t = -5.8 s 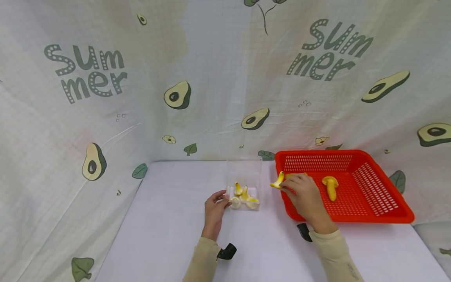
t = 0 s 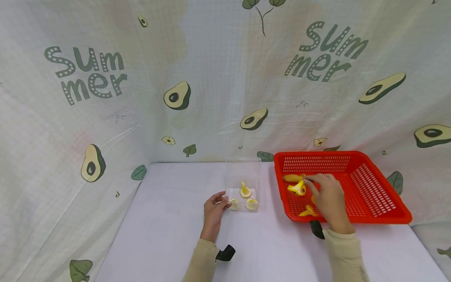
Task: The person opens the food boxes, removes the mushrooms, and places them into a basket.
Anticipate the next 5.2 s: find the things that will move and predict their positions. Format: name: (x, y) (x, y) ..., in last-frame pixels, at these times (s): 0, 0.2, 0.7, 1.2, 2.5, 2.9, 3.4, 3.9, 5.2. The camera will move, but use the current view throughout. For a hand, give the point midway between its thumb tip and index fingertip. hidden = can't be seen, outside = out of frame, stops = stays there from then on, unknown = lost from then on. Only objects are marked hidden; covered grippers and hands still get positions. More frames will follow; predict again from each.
small yellow toy mushroom: (298, 188) (299, 188) (296, 199) stops
yellow and white toy mushroom: (245, 190) (245, 190) (245, 190) (245, 190) (242, 190) (242, 190) (241, 190) (255, 186) (298, 187)
right hand: (309, 182) (312, 183) (293, 185) (261, 192) (242, 192) (241, 193) (242, 192) (256, 189) (306, 190)

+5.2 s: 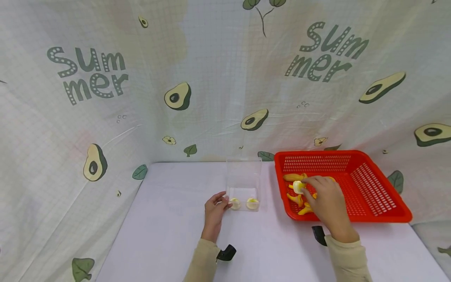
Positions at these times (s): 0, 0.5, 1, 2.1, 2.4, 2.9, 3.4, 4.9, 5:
yellow and white toy mushroom: (299, 186) (307, 191) stops
yellow toy mushroom with pale cap: (235, 204) (235, 204) (235, 204) (235, 204) (235, 204) (235, 199) (236, 198) (272, 191) (278, 192)
right hand: (306, 190) (301, 190) (263, 195) (237, 203) (236, 204) (234, 198) (236, 196) (277, 192) (284, 192)

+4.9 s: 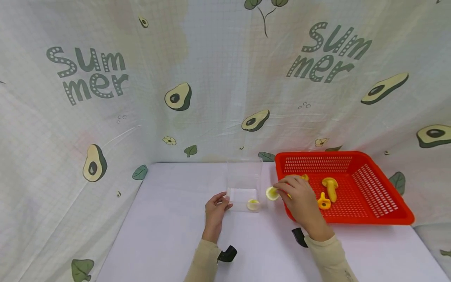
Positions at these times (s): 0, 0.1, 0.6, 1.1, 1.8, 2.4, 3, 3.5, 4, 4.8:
yellow toy mushroom with pale cap: (273, 193) (279, 193) (311, 199) (317, 204) (327, 202) (341, 211) stops
right hand: (278, 193) (285, 193) (319, 196) (325, 198) (320, 198) (267, 199) (255, 202) (254, 202) (252, 196) (249, 196)

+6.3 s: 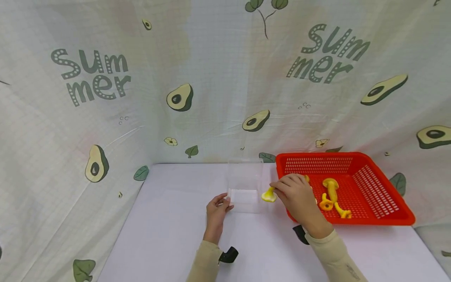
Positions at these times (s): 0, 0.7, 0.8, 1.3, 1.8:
yellow toy mushroom with pale cap: (269, 195) (309, 193) (315, 193) (332, 199) (331, 210)
right hand: (276, 192) (321, 192) (326, 192) (345, 196) (343, 200)

